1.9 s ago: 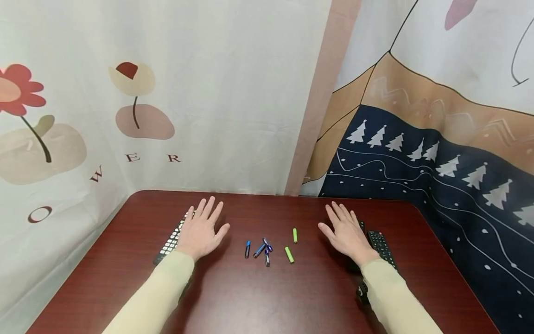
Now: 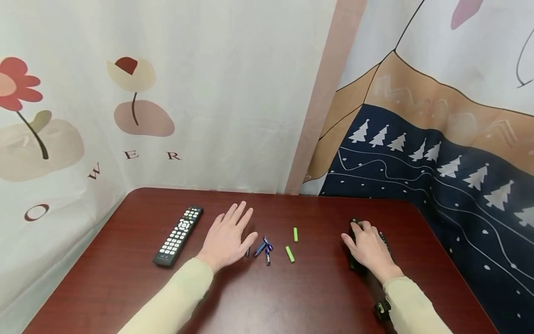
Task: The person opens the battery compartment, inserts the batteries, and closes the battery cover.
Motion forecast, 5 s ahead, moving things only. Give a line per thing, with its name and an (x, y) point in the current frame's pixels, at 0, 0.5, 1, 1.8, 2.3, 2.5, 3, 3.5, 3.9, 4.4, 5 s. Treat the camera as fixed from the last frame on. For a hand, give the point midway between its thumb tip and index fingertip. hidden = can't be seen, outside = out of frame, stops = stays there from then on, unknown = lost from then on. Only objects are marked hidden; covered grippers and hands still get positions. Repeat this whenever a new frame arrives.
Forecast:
long black remote control: (358, 245) (358, 245) (358, 245) (355, 244) (352, 242) (350, 240) (344, 236) (337, 235) (333, 234) (327, 232) (317, 230)
left hand: (247, 221) (257, 227) (266, 230) (273, 235) (274, 235) (276, 235) (278, 236) (279, 236) (280, 236) (284, 237) (290, 239)
right hand: (343, 229) (346, 233) (348, 233) (347, 236) (345, 233) (344, 229) (339, 225) (332, 225) (327, 223) (320, 220) (312, 219)

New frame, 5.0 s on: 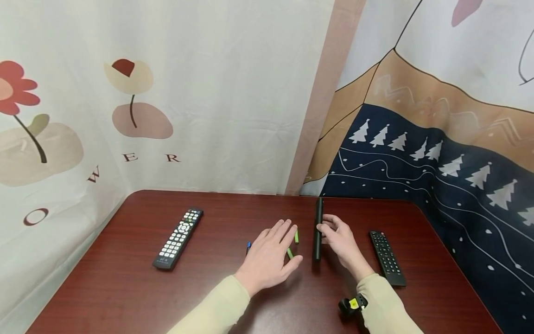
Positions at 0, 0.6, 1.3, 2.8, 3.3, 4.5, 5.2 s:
black battery cover: hidden hidden hidden (312, 248) (313, 246) (309, 257) (307, 259)
left hand: (291, 241) (298, 246) (300, 244) (304, 251) (304, 252) (304, 258) (302, 260)
right hand: (312, 220) (306, 219) (304, 215) (309, 209) (311, 209) (305, 211) (303, 212)

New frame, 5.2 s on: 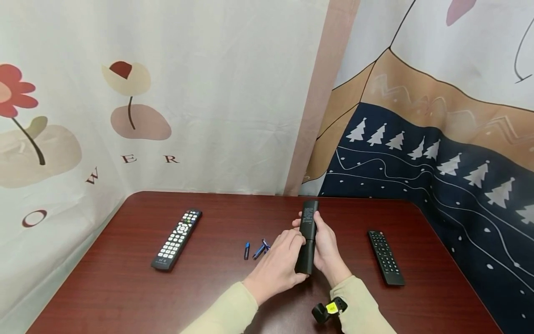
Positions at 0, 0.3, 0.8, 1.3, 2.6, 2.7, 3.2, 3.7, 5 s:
black battery cover: (305, 259) (303, 260) (300, 260) (291, 260) (270, 260) (269, 260) (261, 259) (252, 259) (235, 259)
left hand: (299, 260) (298, 260) (295, 261) (289, 262) (268, 261) (267, 261) (259, 261) (249, 262) (232, 262)

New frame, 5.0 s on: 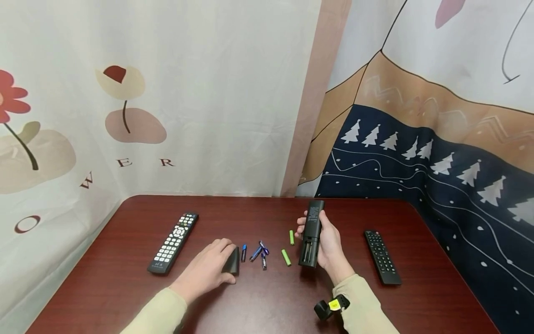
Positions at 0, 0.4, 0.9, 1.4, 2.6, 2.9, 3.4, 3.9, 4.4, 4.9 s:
left hand: (229, 264) (227, 269) (226, 268) (232, 264) (238, 255) (239, 254) (238, 255) (239, 254) (241, 252) (244, 253)

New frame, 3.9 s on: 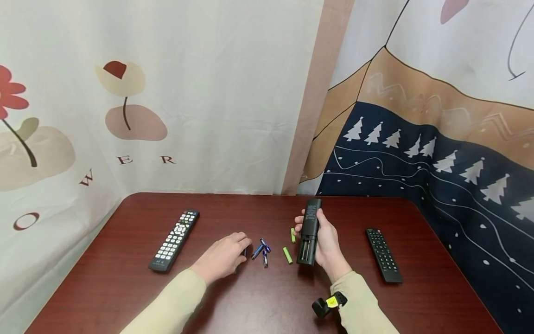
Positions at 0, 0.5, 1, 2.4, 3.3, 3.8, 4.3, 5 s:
long black remote control: (309, 232) (308, 232) (306, 233) (305, 233) (302, 234) (301, 235) (297, 236) (296, 237)
blue and black battery: (246, 251) (248, 251) (251, 251) (266, 252) (279, 254) (283, 254) (287, 253) (290, 253)
left hand: (240, 252) (242, 250) (246, 251) (261, 251) (274, 254) (279, 253) stops
right hand: (304, 209) (302, 209) (301, 209) (298, 210) (296, 212) (294, 212) (290, 214) (288, 215)

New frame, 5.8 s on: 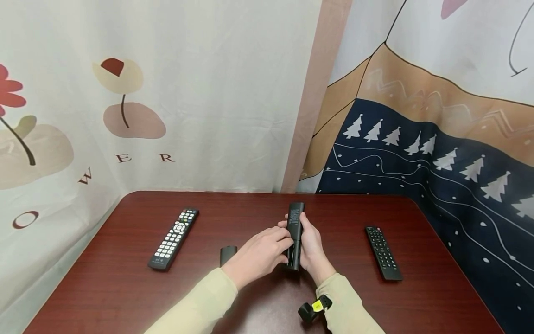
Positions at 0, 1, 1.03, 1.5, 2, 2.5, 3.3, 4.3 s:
left hand: (282, 254) (286, 259) (287, 258) (287, 257) (287, 258) (287, 258) (278, 256) (267, 253)

